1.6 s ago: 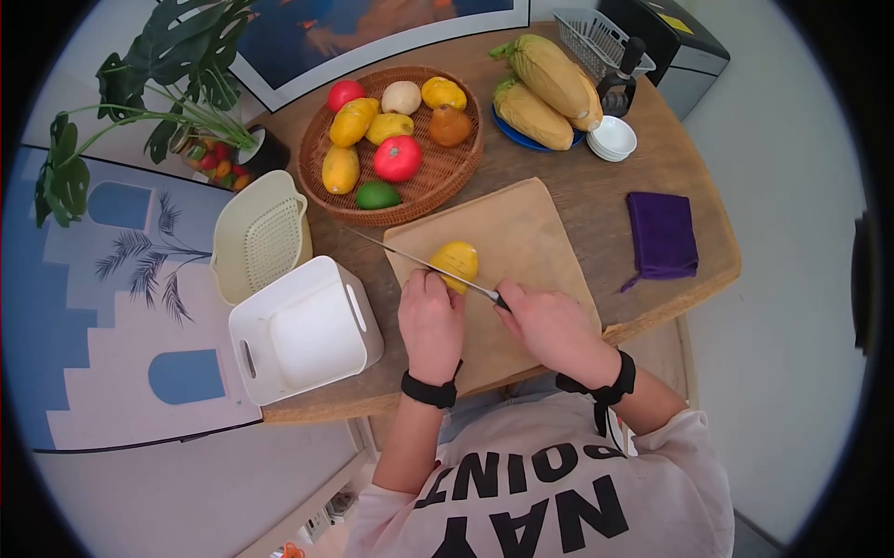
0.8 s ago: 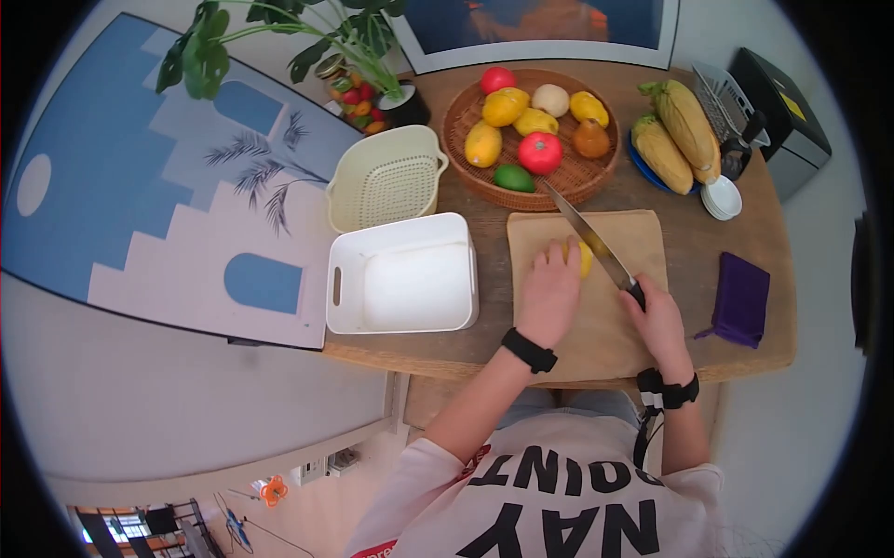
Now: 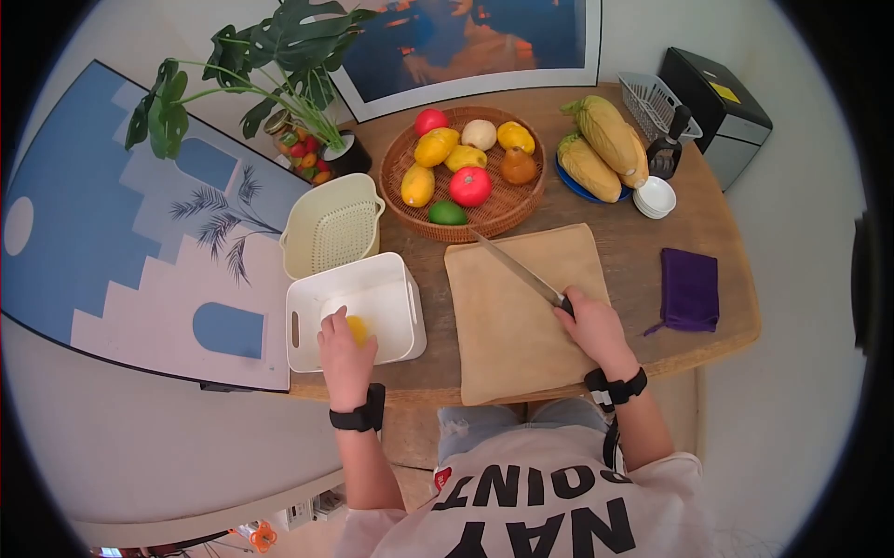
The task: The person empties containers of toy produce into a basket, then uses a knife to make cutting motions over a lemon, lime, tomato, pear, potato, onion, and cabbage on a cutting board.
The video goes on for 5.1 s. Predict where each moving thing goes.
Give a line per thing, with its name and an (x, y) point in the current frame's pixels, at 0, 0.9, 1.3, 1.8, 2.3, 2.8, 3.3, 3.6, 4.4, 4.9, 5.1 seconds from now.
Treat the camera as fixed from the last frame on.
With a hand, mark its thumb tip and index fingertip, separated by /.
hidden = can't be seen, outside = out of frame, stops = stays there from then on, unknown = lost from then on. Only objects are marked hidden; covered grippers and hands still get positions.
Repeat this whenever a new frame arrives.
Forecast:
black-handled kitchen knife: (528, 276) (526, 275) (525, 274) (526, 272) (525, 272) (511, 287) (515, 279) (510, 279) (501, 286) stops
yellow toy lemon: (355, 332) (314, 339) stops
green toy lime: (447, 213) (447, 213) (447, 213) (444, 187) (497, 299) (505, 287) (499, 292) stops
white plastic bin with handles: (355, 311) (327, 316) stops
left hand: (369, 338)/(343, 305) (392, 316)/(396, 278) (449, 223)/(436, 198) (463, 200)/(432, 172) (503, 317)/(495, 277) (506, 298)/(497, 291) (502, 296)/(494, 290) (502, 298)/(493, 293) (500, 300)/(490, 289) stops
right hand: (558, 312)/(570, 301) (559, 312)/(570, 304) (557, 311)/(569, 305) (555, 309)/(566, 303) (553, 310)/(564, 300) (540, 328)/(546, 313) (545, 331)/(553, 323) (542, 336)/(550, 328) (533, 337)/(542, 328) stops

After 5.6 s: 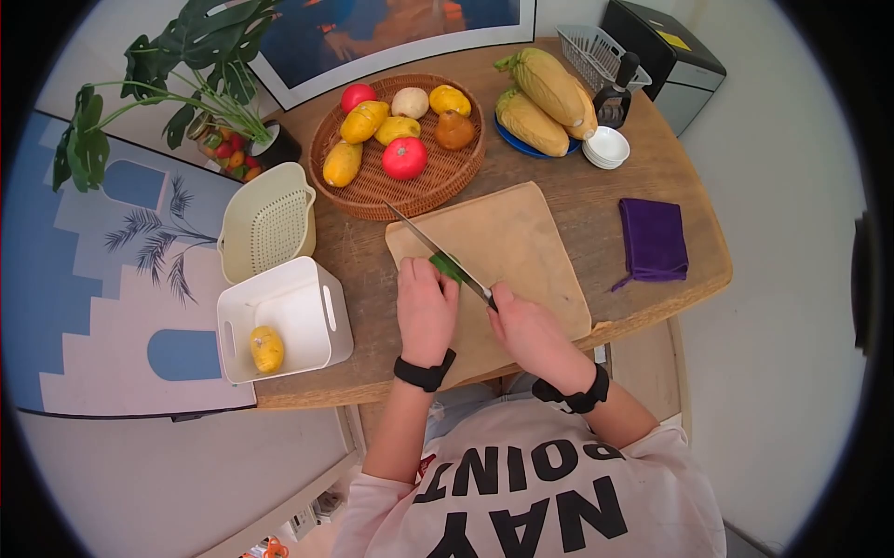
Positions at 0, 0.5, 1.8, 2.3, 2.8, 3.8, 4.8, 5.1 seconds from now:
black-handled kitchen knife: (447, 259) (442, 264) (472, 252) (475, 264) (467, 260) (457, 260) (448, 265) (445, 263)
left hand: (443, 280)/(433, 278) (440, 279)/(429, 277) (463, 287)/(441, 266) (452, 288)/(449, 266) (453, 276)/(446, 269) (444, 273)/(436, 268) (438, 279)/(428, 274) (436, 280)/(426, 275)
right hand: (491, 312)/(501, 303) (489, 317)/(498, 308) (513, 303)/(523, 297) (516, 312)/(525, 302) (509, 309)/(519, 302) (498, 308)/(507, 295) (493, 315)/(505, 307) (489, 316)/(501, 307)

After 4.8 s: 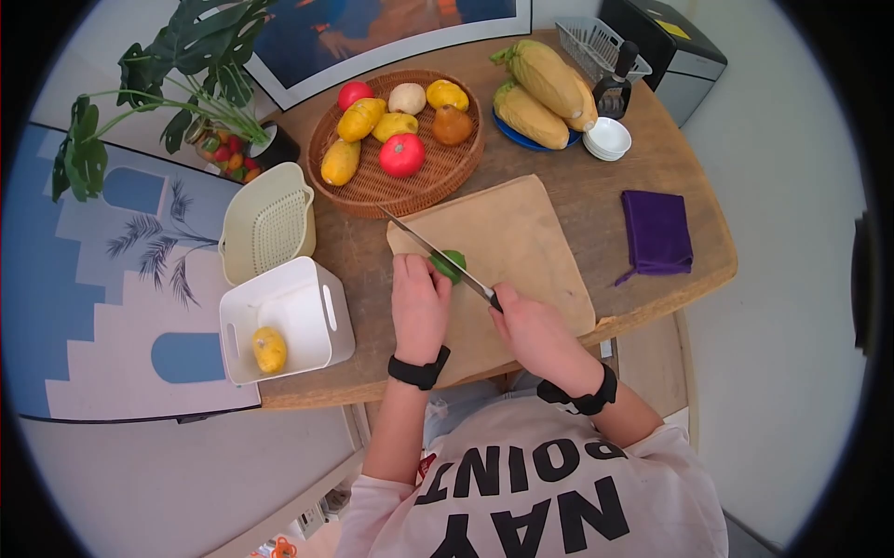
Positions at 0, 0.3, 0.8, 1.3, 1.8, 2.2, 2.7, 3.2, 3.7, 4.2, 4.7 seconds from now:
black-handled kitchen knife: (447, 262) (444, 260) (439, 261) (440, 265) (434, 264) (459, 242) (494, 252) (469, 251) (459, 238) (452, 238) (460, 249)
left hand: (437, 276)/(427, 271) (436, 277)/(425, 273) (434, 281)/(425, 279) (434, 283)/(425, 282) (426, 291)/(419, 290) (442, 285)/(419, 256) (467, 272)/(452, 251) (447, 265)/(432, 253) (443, 270)/(429, 258) (446, 274)/(422, 263) (456, 288)/(429, 265)
right hand: (494, 312)/(505, 304) (490, 313)/(502, 303) (488, 315)/(499, 305) (488, 315)/(497, 305) (487, 314)/(498, 306) (501, 302)/(511, 290) (525, 301)/(537, 293) (503, 305)/(514, 293) (494, 302)/(506, 289) (493, 299)/(505, 287) (504, 303)/(514, 292)

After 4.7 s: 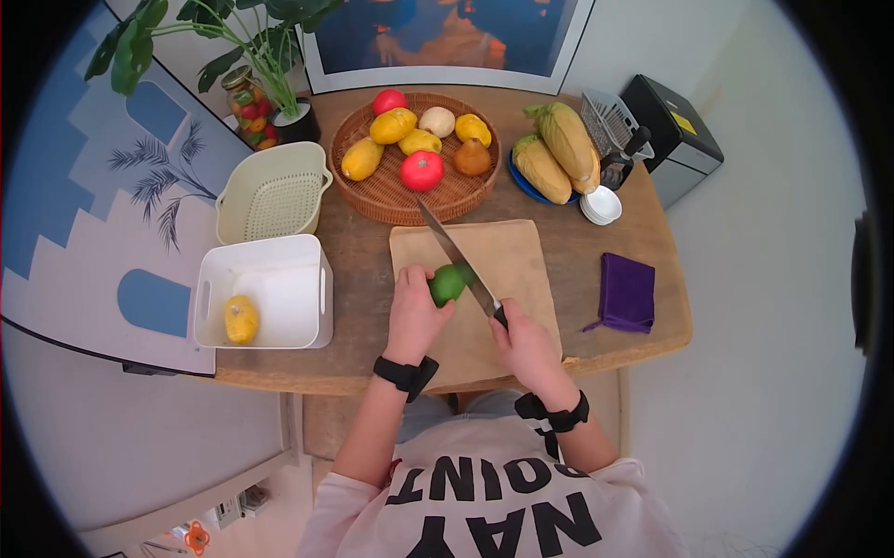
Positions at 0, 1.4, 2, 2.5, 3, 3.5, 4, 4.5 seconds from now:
black-handled kitchen knife: (464, 266) (482, 283) (477, 273) stops
green toy lime: (447, 283) (466, 294) (466, 289) (474, 289) stops
left hand: (447, 302)/(429, 275) (454, 298)/(448, 288) stops

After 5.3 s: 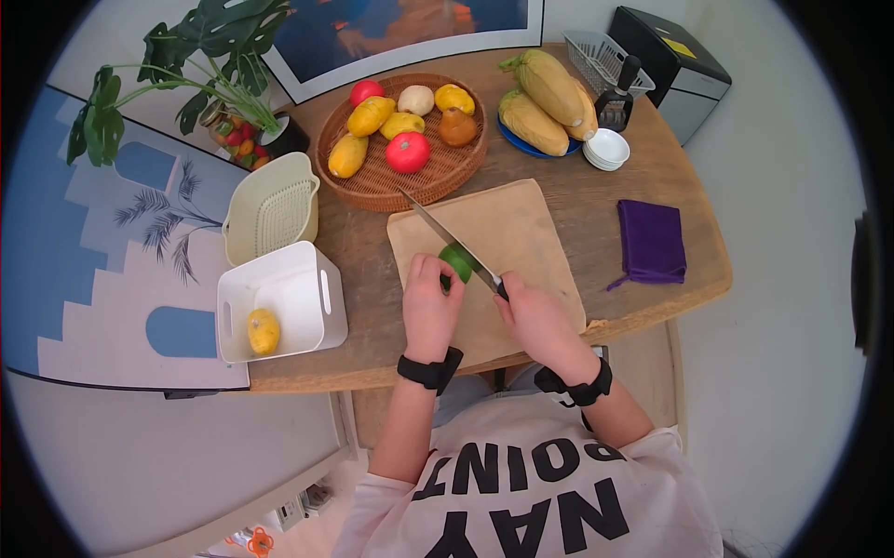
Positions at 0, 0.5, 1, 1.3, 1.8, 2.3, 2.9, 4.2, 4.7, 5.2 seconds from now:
black-handled kitchen knife: (457, 247) (452, 260) (462, 235) (485, 255) (486, 246) stops
green toy lime: (455, 264) (453, 264) (452, 265) (464, 261) (272, 208) (260, 237) stops
large red toy tomato: (408, 152) (408, 152) (408, 152) (408, 152) (408, 152) (409, 150) (416, 153) (443, 262) (457, 254) (450, 253)
left hand: (453, 278)/(446, 275) (451, 280)/(442, 279) (452, 278)/(435, 258) (470, 281)/(453, 243) (281, 218)/(248, 201) (413, 173)/(393, 129) (420, 175)/(407, 143) (448, 281)/(440, 240) (463, 278)/(448, 238) (454, 259)/(439, 232)
right hand: (499, 300)/(510, 293) (493, 308)/(504, 298) (503, 285)/(514, 279) (518, 291)/(530, 285) stops

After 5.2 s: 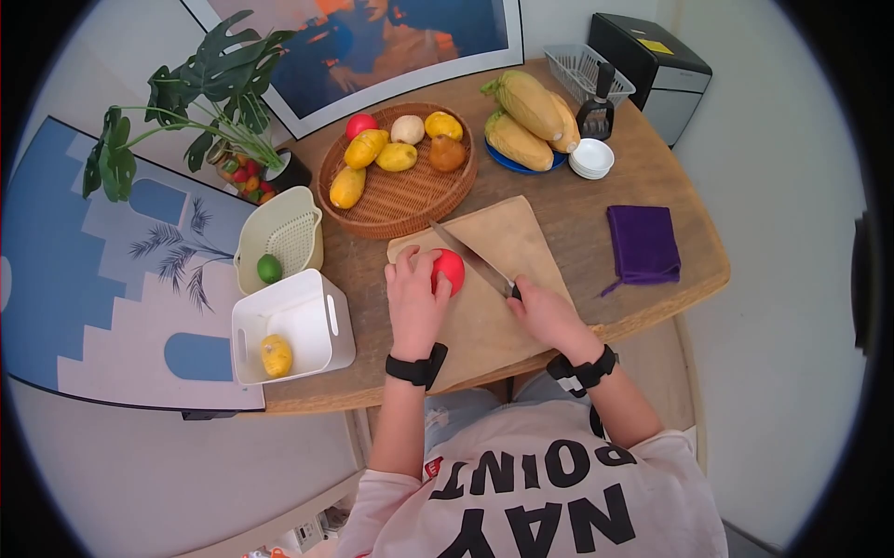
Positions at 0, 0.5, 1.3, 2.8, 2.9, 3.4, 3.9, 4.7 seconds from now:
black-handled kitchen knife: (478, 262) (478, 261) (469, 257) (436, 259) (436, 263) (428, 268) (438, 265) (472, 252)
left hand: (447, 278)/(432, 253) (467, 291)/(442, 252) (452, 267)/(442, 263) (431, 275)/(424, 276) (430, 274)/(422, 275) (422, 279)/(416, 283) (406, 286)/(389, 278) (451, 271)/(437, 264)
right hand: (511, 302)/(522, 296) (512, 301)/(522, 294) (499, 307)/(510, 298) (480, 307)/(488, 300) (480, 308)/(488, 302) (475, 315)/(485, 310) (479, 311)/(490, 304) (505, 303)/(516, 296)

